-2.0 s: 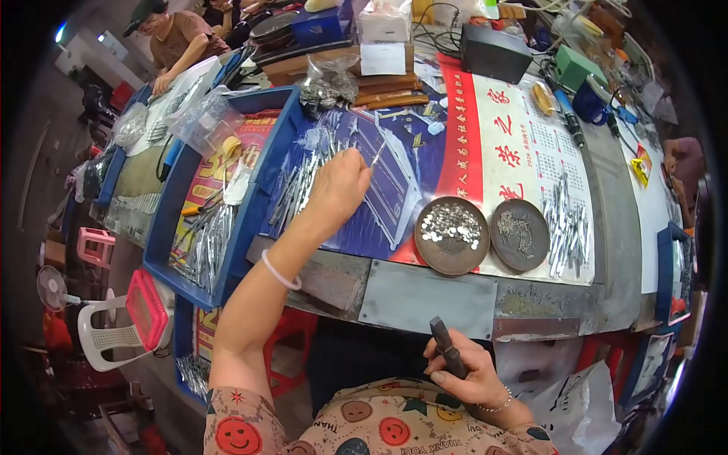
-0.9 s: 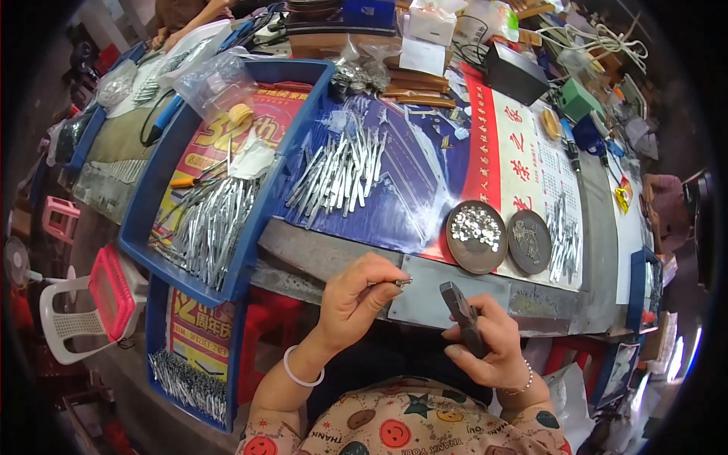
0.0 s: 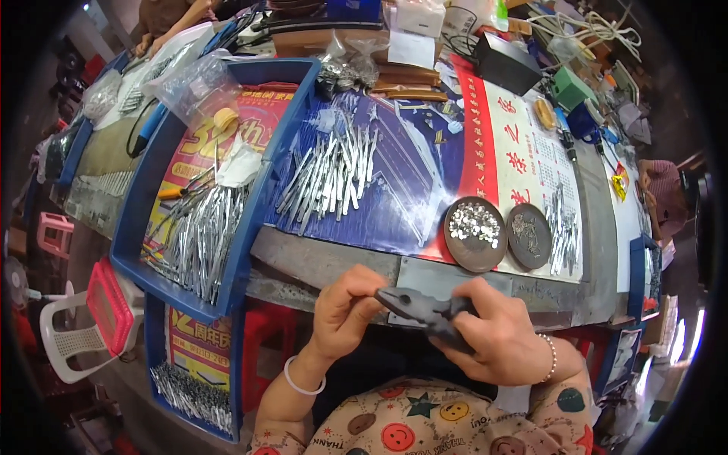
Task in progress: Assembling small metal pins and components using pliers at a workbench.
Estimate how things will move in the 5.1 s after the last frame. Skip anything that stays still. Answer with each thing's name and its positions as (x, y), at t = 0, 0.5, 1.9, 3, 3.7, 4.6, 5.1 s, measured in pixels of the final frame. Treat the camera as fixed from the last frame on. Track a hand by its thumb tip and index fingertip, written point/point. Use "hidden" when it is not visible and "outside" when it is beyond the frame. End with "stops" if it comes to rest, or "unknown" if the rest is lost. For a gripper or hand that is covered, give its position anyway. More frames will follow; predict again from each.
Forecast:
dark pliers: (430, 313) (422, 344) (411, 346) (383, 377) (416, 371) (435, 367) (434, 377)
slim silver metal strip: (377, 296) (363, 327) (373, 331) (200, 421) hidden hidden hidden
left hand: (380, 300)/(382, 293) (354, 329)/(361, 332) (367, 336)/(368, 338) (201, 409)/(199, 408) outside (572, 412)/(557, 413) outside
right hand: (446, 354)/(457, 329) (442, 386)/(440, 355) (435, 387)/(440, 363) (411, 412)/(415, 390) (427, 406)/(436, 385) (448, 405)/(448, 387) (446, 414)/(432, 395)

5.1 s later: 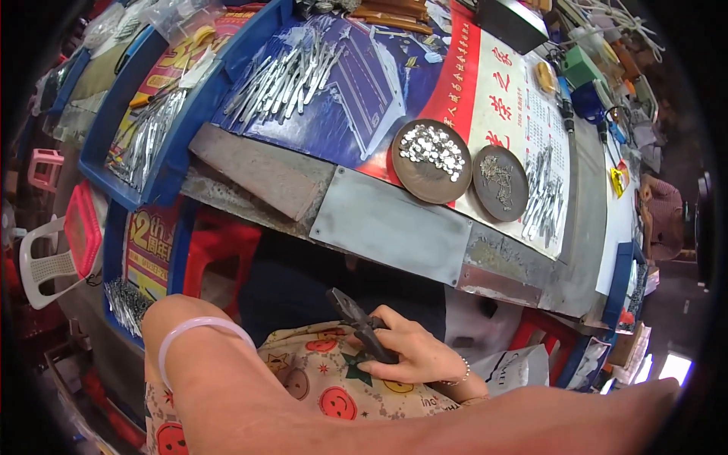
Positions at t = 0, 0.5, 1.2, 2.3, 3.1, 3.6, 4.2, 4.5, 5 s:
dark pliers: (359, 321) (344, 311) (358, 305) (369, 263) (358, 222) (360, 220) (336, 216) (352, 254) (332, 274)
slim silver metal strip: hidden hidden (329, 59) (280, 149) (304, 191) (305, 193) (277, 194) (263, 194) (276, 241)
left hand: outside (285, 293)/(335, 311) (322, 65)/(310, 63) (273, 172)/(284, 126) (299, 196)/(309, 185) (303, 200)/(309, 187) (298, 203)/(301, 194) (256, 202)/(266, 201) (267, 245)/(273, 245)
right hand: (366, 370)/(355, 342) (358, 356)/(366, 338) (372, 353)/(375, 330) (362, 314)/(358, 291) (342, 278)/(371, 257) (348, 274)/(369, 250) (351, 273)/(362, 245) (360, 307)/(372, 277) (353, 331)/(361, 299)

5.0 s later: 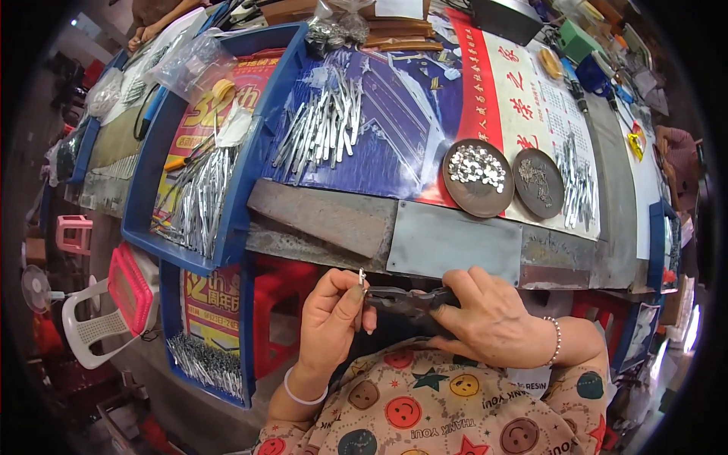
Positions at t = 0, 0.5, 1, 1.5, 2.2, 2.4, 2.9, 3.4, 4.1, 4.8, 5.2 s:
dark pliers: (414, 300) (413, 311) (414, 300) (406, 311) (398, 324) (396, 330) (410, 332) (448, 314) (426, 333) (413, 329) (441, 293)
slim silver metal strip: (362, 282) (369, 277) (369, 281) (365, 281) (177, 362) hidden hidden hidden hidden hidden hidden
slim silver metal strip: hidden hidden hidden hidden hidden hidden hidden hidden (375, 104) (359, 175) (384, 211)
left hand: (355, 287)/(360, 286) (362, 283)/(365, 286) (363, 288)/(366, 291) (361, 288)/(364, 291) (182, 365)/(182, 365) (187, 360)/(185, 358) (296, 255)/(298, 248) (367, 110)/(351, 103) (371, 119)/(357, 115) (359, 186)/(363, 167) (379, 215)/(382, 207)
right hand: (440, 347)/(444, 317) (439, 360)/(439, 332) (443, 345)/(442, 318) (435, 355)/(436, 334) (426, 360)/(429, 340) (424, 363)/(427, 344) (434, 369)/(432, 347) (464, 348)/(461, 334) (444, 365)/(439, 345) (429, 363)/(424, 347) (438, 337)/(438, 321)

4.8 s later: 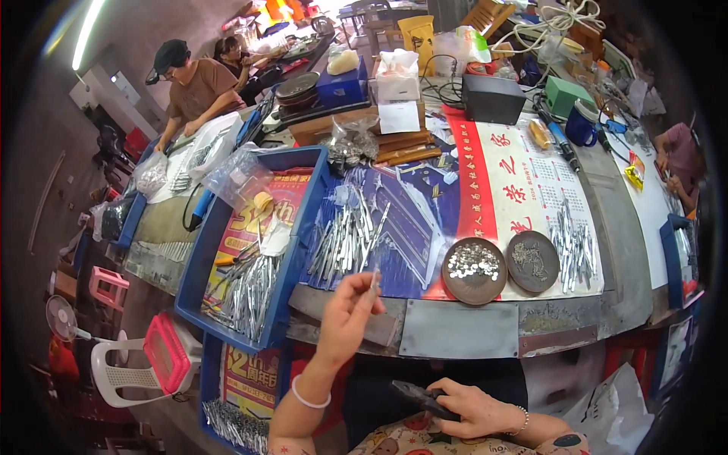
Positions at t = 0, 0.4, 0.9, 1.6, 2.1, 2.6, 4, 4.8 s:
dark pliers: (423, 399) (443, 369) (432, 343) (414, 334) (431, 375) stops
slim silver metal strip: (374, 283) (394, 309) (391, 325) (374, 319) (381, 351) (386, 363) (388, 357) (390, 358)
left hand: (374, 291)/(377, 276) (390, 312)/(393, 306) (388, 329)/(389, 320) (384, 330)/(385, 323) (374, 356)/(378, 355) (380, 368)/(386, 368) stops
right hand: (437, 426)/(434, 414) (442, 404)/(441, 391) (430, 380)/(445, 366) (428, 372)/(438, 355) (444, 411)/(449, 387) (449, 416)/(448, 390) (447, 409)/(445, 386) (451, 403)/(452, 387)

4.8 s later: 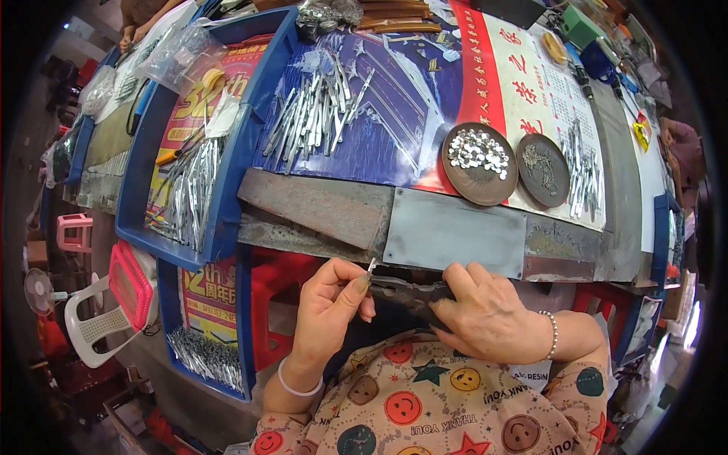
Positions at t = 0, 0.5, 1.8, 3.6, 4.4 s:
dark pliers: (414, 293) (418, 317) (379, 338) (389, 320) (389, 318)
slim silver metal strip: (371, 270) (331, 281) hidden hidden hidden
thin yellow snack chip: (213, 78) (213, 78) (213, 78) (212, 81) (194, 74)
left hand: (363, 278)/(365, 282) (320, 293)/(323, 294) (165, 374)/(167, 365) (206, 77)/(211, 72) (185, 70)/(192, 65)
right hand: (444, 330)/(447, 311) (447, 370)/(423, 346) (405, 375)/(402, 358) (410, 349)/(418, 334) (407, 348)/(415, 330)

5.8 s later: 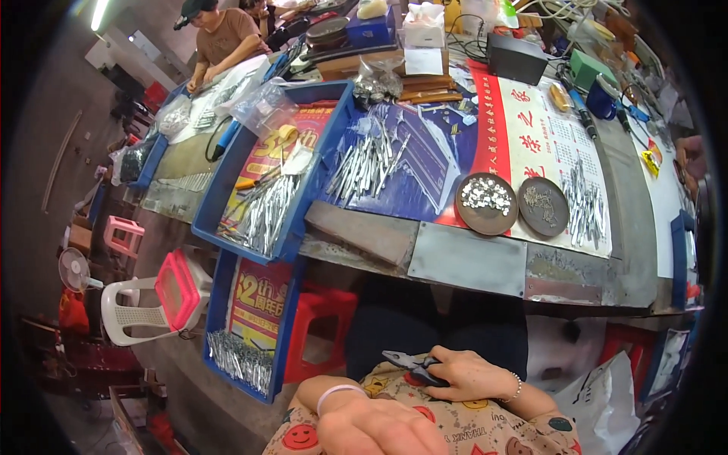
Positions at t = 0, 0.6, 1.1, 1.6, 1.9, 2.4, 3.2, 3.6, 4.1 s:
dark pliers: (413, 365) (425, 344) (432, 339) (448, 321) (461, 286) (439, 260) (465, 244) (445, 315) (451, 326)
slim silver metal strip: (397, 158) (397, 158) (401, 142) (383, 178) (402, 239) (398, 240) (397, 238) (398, 274) (418, 300)
left hand: outside (354, 333)/(363, 321) (402, 149)/(388, 145) (382, 178)/(380, 173) (395, 238)/(392, 234) (392, 240)/(394, 235) (389, 237)/(390, 235) (389, 276)/(395, 282) (410, 299)/(416, 305)
right hand: (429, 393)/(440, 378) (436, 373)/(444, 360) (445, 366)/(449, 357) (451, 352)/(447, 343) (455, 325)/(456, 314) (435, 294)/(446, 280) (444, 280)/(457, 267) (454, 348)/(464, 327) (464, 360)/(470, 336)

